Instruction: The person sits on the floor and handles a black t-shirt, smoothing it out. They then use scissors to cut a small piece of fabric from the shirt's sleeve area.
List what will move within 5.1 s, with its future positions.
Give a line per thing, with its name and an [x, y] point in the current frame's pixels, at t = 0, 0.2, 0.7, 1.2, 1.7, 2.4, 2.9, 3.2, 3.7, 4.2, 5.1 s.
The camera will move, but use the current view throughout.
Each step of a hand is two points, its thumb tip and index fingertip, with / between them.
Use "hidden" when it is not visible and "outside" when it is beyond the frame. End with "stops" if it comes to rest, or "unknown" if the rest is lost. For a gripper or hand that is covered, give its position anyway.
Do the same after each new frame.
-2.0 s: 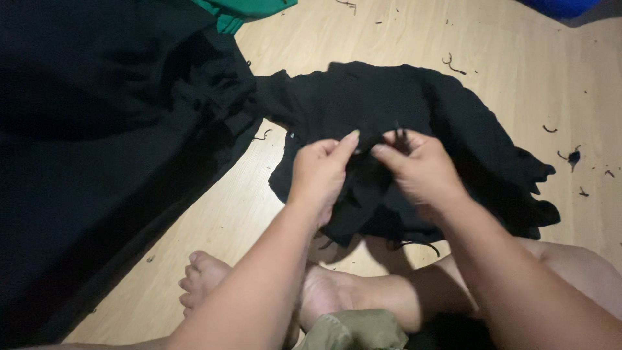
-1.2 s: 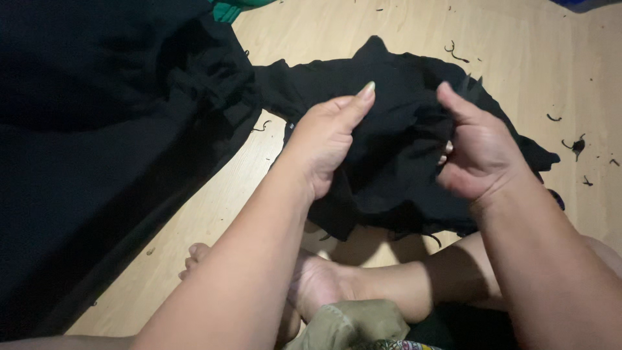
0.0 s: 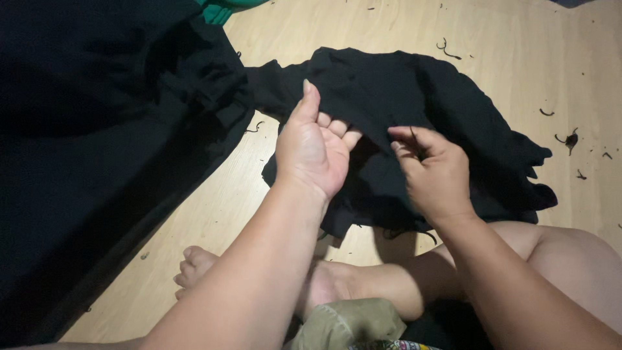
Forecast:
small black scissors (thread snips): [412, 142] [399, 142] [407, 119] [377, 118] [385, 122] [385, 124] [382, 122] [386, 113] [395, 110] [396, 113] [408, 122]
left hand: [310, 92]/[329, 88] [315, 85]/[327, 89] [359, 121]/[332, 102] [364, 120]/[332, 105] [355, 120]/[350, 111] [361, 121]/[353, 107] [359, 106]/[354, 104] [367, 107]/[363, 104] [375, 104]/[369, 96] [377, 104]/[363, 93] [387, 83]/[380, 97]
right hand: [396, 151]/[393, 135] [379, 147]/[391, 129] [405, 140]/[398, 115] [388, 125]/[384, 111] [391, 132]/[391, 128] [395, 132]/[392, 132] [399, 135]/[390, 137] [403, 128]/[394, 131] [410, 124]/[399, 127] [415, 126]/[403, 133] [417, 133]/[413, 143]

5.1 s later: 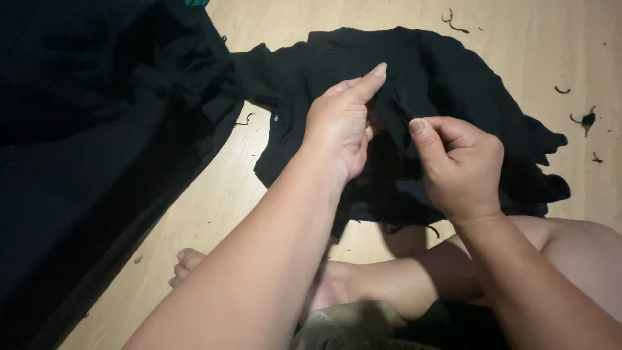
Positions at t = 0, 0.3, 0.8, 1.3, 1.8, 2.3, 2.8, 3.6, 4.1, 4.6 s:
black t-shirt: [394, 126] [403, 128] [410, 128] [415, 134] [407, 126] [395, 127] [411, 122] [404, 126] [396, 124] [409, 126]
small black scissors (thread snips): [408, 114] [420, 109] [425, 100] [431, 101] [433, 110] [451, 92] [467, 100] [475, 70] [503, 84] [503, 92]
left hand: [383, 71]/[376, 86] [386, 71]/[370, 82] [399, 73]/[387, 83] [413, 93]/[398, 81] [390, 67]/[390, 81] [393, 62]/[383, 83] [400, 116]/[379, 124] [383, 122]/[381, 104] [331, 87]/[325, 91] [366, 58]/[373, 89]
right hand: [419, 126]/[414, 137] [433, 126]/[427, 133] [437, 118]/[430, 125] [441, 119]/[435, 127] [442, 125]/[438, 142] [413, 116]/[440, 112] [425, 116]/[451, 117] [436, 84]/[461, 84] [461, 87]/[482, 89] [450, 94]/[471, 102]

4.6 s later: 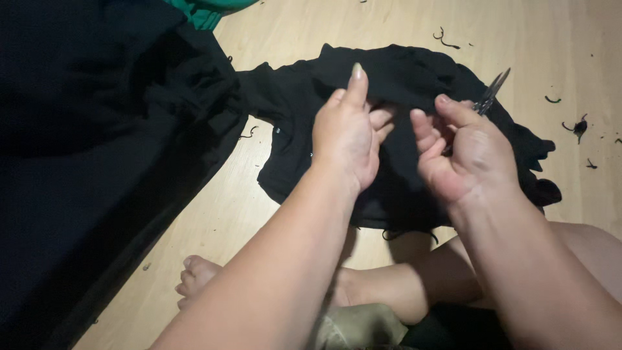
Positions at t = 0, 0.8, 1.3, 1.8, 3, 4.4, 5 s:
small black scissors (thread snips): [486, 101] [449, 95] [450, 91] [418, 91] [454, 112] [433, 112] [409, 120]
left hand: [358, 74]/[366, 101] [326, 77]/[332, 100] [364, 97]/[358, 113] [369, 131]/[363, 140] [341, 87]/[347, 104] [385, 107]/[384, 120] [340, 88]/[329, 115]
right hand: [438, 104]/[458, 111] [417, 98]/[436, 112] [421, 99]/[418, 99] [414, 98]/[399, 116] [429, 107]/[426, 125] [437, 132]/[436, 104] [408, 135]/[406, 127]

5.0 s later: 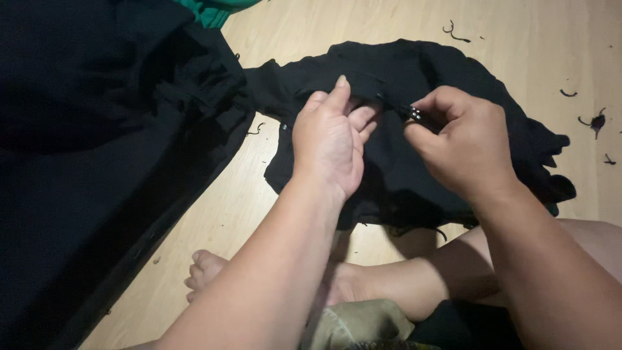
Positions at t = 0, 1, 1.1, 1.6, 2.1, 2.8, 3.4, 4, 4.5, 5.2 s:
black t-shirt: [397, 134] [399, 137] [403, 136] [399, 129] [399, 129] [395, 128] [401, 130] [410, 132] stops
small black scissors (thread snips): [416, 115] [429, 92] [439, 97] [446, 102] [444, 96] [458, 85] [448, 108] [460, 74] [431, 90] [432, 89]
left hand: [346, 83]/[335, 110] [405, 113]/[397, 134] [408, 125]/[396, 137] [345, 88]/[366, 95] [336, 83]/[340, 94] [320, 70]/[345, 65] [372, 65]/[379, 69] [360, 65]/[353, 102] [402, 92]/[387, 94] [402, 95]/[383, 102]
right hand: [414, 130]/[413, 121] [404, 103]/[413, 119] [410, 101]/[416, 112] [427, 88]/[413, 105] [417, 85]/[404, 108] [438, 71]/[410, 78] [454, 79]/[435, 75] [459, 85]/[442, 107] [439, 106]/[437, 94] [441, 104]/[435, 86]

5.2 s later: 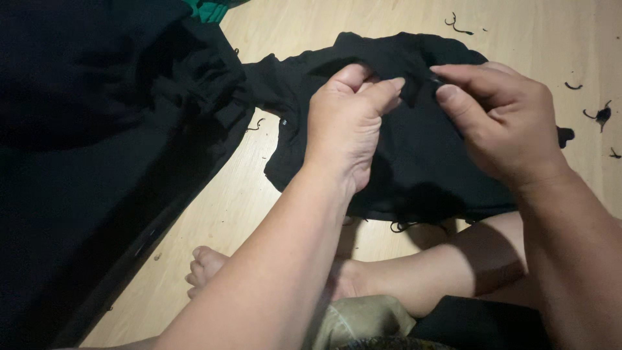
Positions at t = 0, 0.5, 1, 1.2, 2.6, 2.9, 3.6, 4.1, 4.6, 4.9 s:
small black scissors (thread snips): [434, 80] [433, 86] [431, 99] [431, 100] [430, 103] [431, 101] [419, 108] [428, 103] stops
left hand: [404, 85]/[385, 93] [412, 92]/[401, 93] [382, 60]/[381, 91] [398, 87]/[381, 99] [400, 90]/[382, 100] [403, 103]/[382, 111] [387, 91]/[362, 124] [400, 102]/[382, 100] [401, 103]/[386, 100] [402, 99]/[387, 111]
right hand: [444, 95]/[438, 77] [444, 100]/[441, 108] [444, 108]/[442, 118] [440, 110]/[441, 113] [441, 115]/[440, 122] [440, 114]/[441, 119] [436, 121]/[435, 131] [440, 115]/[440, 125] stops

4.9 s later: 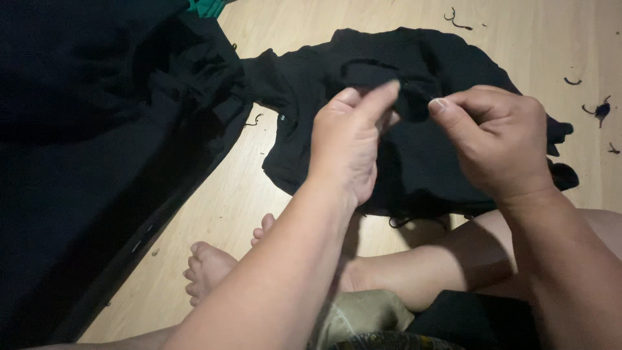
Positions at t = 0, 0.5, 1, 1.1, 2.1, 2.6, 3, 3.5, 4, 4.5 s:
left hand: [399, 92]/[385, 104] [376, 81]/[362, 97] [376, 83]/[368, 92] [378, 85]/[370, 89] [381, 85]/[365, 89] [387, 96]/[374, 88] [403, 100]/[390, 89] [400, 98]/[388, 89] [410, 103]/[400, 101] [405, 96]/[402, 106]
right hand: [435, 108]/[435, 118] [440, 115]/[438, 125] [439, 111]/[441, 120] [436, 115]/[439, 122] [443, 117]/[446, 132] [441, 116]/[443, 137] [437, 117]/[436, 120] [440, 115]/[439, 125] [445, 117]/[444, 132] [443, 118]/[445, 129]

